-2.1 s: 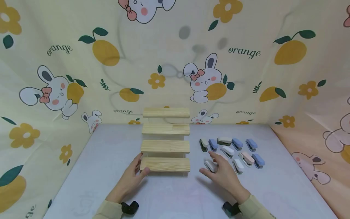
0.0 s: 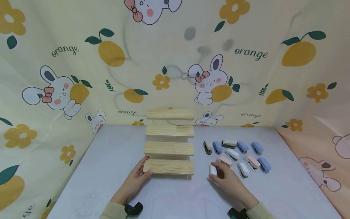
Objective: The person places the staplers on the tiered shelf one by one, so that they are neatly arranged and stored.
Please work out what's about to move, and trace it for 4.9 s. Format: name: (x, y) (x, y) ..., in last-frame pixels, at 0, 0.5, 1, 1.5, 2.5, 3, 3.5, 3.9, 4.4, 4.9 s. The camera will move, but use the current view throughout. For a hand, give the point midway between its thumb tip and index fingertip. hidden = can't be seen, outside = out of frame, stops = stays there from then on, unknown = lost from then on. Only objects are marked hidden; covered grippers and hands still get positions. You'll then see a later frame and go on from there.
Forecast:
white mini stapler: (213, 171) (210, 164) (204, 139) (180, 122) (155, 109) (154, 111) stops
right hand: (213, 168) (210, 162) (204, 138) (182, 121) (156, 108) (157, 109) (175, 119) (195, 136) (219, 155) (241, 165)

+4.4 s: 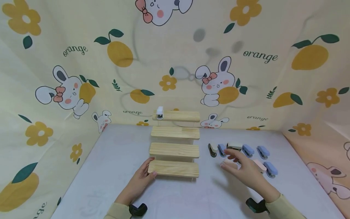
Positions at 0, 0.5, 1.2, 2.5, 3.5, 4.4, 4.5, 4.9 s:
white mini stapler: (249, 172) (249, 172) (248, 173) (248, 174) (243, 163) (208, 134) (204, 131) (189, 118)
right hand: (225, 157) (247, 168) (246, 170) (248, 170) (244, 160) (209, 132) (205, 130) (191, 117)

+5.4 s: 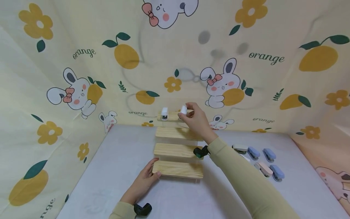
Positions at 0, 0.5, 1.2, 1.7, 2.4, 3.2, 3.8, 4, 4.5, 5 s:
right hand: (186, 109) (184, 110) (192, 113) (211, 131) (229, 154) (232, 161) (232, 163) stops

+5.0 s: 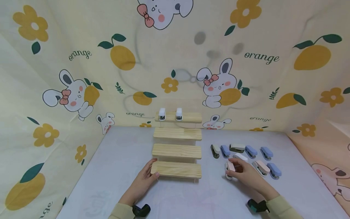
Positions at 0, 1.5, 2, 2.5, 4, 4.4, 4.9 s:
pink mini stapler: (230, 170) (212, 124) (203, 113) (198, 111) stops
right hand: (230, 164) (212, 123) (204, 112) (199, 109) (209, 128) (213, 138) (216, 144)

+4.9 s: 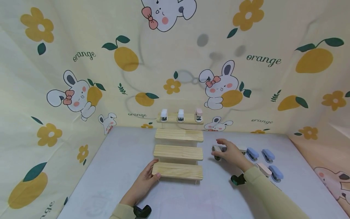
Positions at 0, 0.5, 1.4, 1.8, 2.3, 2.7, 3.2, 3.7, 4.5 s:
pale green mini stapler: (217, 152) (217, 151) (217, 152) (219, 148) (220, 140) (211, 137) (187, 134) (171, 131) (164, 130)
right hand: (217, 146) (217, 148) (218, 151) (219, 146) (221, 137) (213, 136) (189, 134) (173, 131) (165, 130)

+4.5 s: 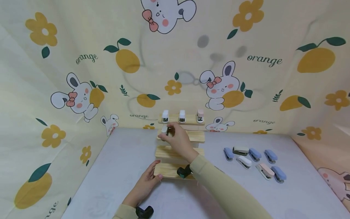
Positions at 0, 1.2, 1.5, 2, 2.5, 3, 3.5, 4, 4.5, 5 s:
right hand: (166, 131) (171, 134) (182, 138) (208, 144) (223, 145) (229, 147) (228, 150) (228, 153) stops

